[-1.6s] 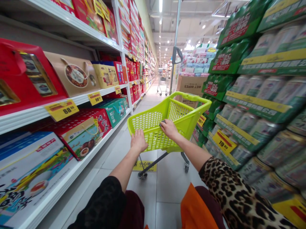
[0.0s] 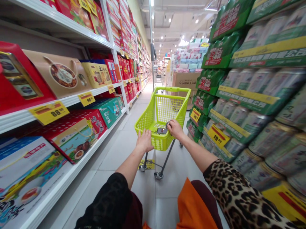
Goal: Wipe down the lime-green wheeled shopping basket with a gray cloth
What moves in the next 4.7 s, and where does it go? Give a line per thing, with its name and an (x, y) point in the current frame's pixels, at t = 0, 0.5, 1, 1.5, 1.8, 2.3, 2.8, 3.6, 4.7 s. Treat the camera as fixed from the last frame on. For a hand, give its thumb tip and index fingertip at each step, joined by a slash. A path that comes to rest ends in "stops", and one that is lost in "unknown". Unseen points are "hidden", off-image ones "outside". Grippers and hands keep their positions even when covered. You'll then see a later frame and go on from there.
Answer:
gray cloth: (168, 125) (175, 130) (177, 131) (163, 131) (177, 132) (162, 132) (160, 132) (157, 132) (169, 132)
right hand: (168, 124)/(167, 126) (173, 131)/(172, 133) (176, 131)/(174, 131) (162, 133)/(162, 134) (174, 134)/(173, 133) (162, 136)/(161, 135) (158, 136)/(156, 133) (158, 137)/(156, 131) (168, 136)/(165, 131)

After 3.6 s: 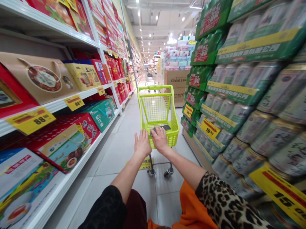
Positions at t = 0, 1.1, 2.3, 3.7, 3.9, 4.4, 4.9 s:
gray cloth: (153, 131) (164, 130) (165, 129) (166, 126) (162, 133) (157, 134) (152, 135)
left hand: (149, 144)/(148, 132) (149, 145)/(147, 130) (145, 144)/(147, 131) (155, 147)/(155, 133) (154, 147)/(154, 133) (155, 148)/(154, 134) (150, 145)/(147, 132)
right hand: (154, 135)/(151, 130) (164, 134)/(161, 129) (166, 132)/(163, 129) (167, 127)/(163, 125) (164, 135)/(160, 132) (158, 139)/(154, 134) (153, 138)/(152, 127)

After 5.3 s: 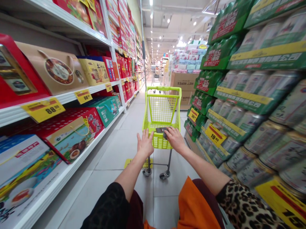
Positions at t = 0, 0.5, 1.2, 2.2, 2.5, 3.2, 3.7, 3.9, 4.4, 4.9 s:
gray cloth: (166, 134) (160, 134) (164, 134) (153, 146) (155, 158) (150, 141) (156, 138) (158, 143) (165, 140) (171, 142)
left hand: (151, 145)/(153, 132) (153, 144)/(154, 131) (156, 144)/(157, 131) (153, 140)/(156, 139) (153, 154)/(161, 155) (144, 153)/(141, 143) (150, 156)/(147, 143) (154, 158)/(151, 144) (159, 160)/(157, 145) (162, 160)/(159, 146)
right hand: (167, 136)/(164, 131) (160, 135)/(157, 131) (165, 135)/(162, 130) (153, 154)/(148, 142) (160, 161)/(151, 155) (148, 145)/(144, 143) (156, 144)/(149, 141) (159, 150)/(154, 148) (167, 144)/(160, 140) (173, 145)/(167, 142)

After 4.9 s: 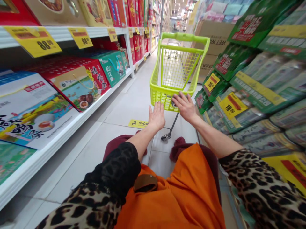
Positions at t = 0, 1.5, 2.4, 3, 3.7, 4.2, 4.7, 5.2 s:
lime-green wheeled shopping basket: (176, 76) (176, 76) (176, 76) (176, 76) (176, 76) (173, 76) (169, 77) (160, 70)
gray cloth: (176, 102) (174, 102) (161, 107) (157, 108) (169, 107) (179, 88) (196, 86) (188, 88)
left hand: (162, 118)/(162, 104) (165, 114)/(163, 100) (153, 114)/(149, 101) (148, 114)/(145, 101) (154, 107)/(152, 92) (160, 97)/(160, 88) (173, 104)/(178, 88) (170, 96)/(176, 82)
right hand: (178, 105)/(171, 101) (173, 106)/(167, 102) (159, 108)/(154, 105) (154, 110)/(150, 107) (169, 109)/(164, 105) (180, 91)/(177, 85) (198, 88)/(193, 83) (188, 88)/(184, 90)

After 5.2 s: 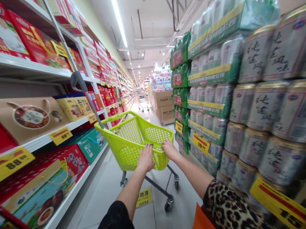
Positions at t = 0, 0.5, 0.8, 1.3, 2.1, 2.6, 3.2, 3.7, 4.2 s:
lime-green wheeled shopping basket: (137, 142) (135, 147) (133, 147) (137, 145) (136, 147) (138, 143) (134, 145) (134, 146) (140, 147)
gray cloth: (164, 146) (161, 144) (162, 142) (152, 164) (149, 149) (160, 139) (152, 140) (162, 143) (166, 140)
left hand: (153, 162)/(153, 146) (153, 163)/(153, 145) (140, 165)/(140, 148) (140, 178)/(137, 161) (135, 159)/(133, 144) (139, 151)/(140, 138) (139, 156)/(138, 141) (140, 160)/(140, 143) (141, 156)/(142, 141)
right hand: (163, 147)/(161, 149) (165, 147)/(158, 143) (168, 148)/(159, 140) (154, 167)/(148, 166) (154, 149)/(147, 146) (162, 141)/(159, 139) (155, 143)/(151, 139) (165, 149)/(161, 144) (168, 143)/(165, 139)

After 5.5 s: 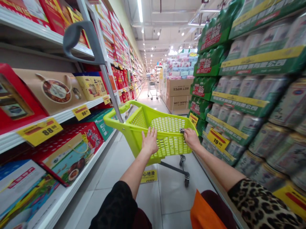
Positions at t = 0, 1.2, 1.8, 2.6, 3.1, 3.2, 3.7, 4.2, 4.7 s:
gray cloth: (183, 131) (164, 129) (173, 133) (137, 127) (133, 126) (131, 125) (152, 131) (160, 132) (157, 132)
left hand: (156, 146)/(156, 130) (164, 138)/(162, 124) (173, 135)/(173, 130) (140, 129)/(140, 124) (132, 128)/(134, 123) (131, 127)/(132, 122) (151, 133)/(152, 128) (161, 134)/(161, 130) (159, 134)/(158, 129)
right hand: (183, 132)/(181, 130) (165, 131)/(163, 127) (171, 135)/(174, 125) (170, 138)/(170, 130) (172, 141)/(171, 133) (172, 141)/(171, 133) (175, 141)/(172, 133) (178, 143)/(176, 131) (177, 143)/(175, 132)

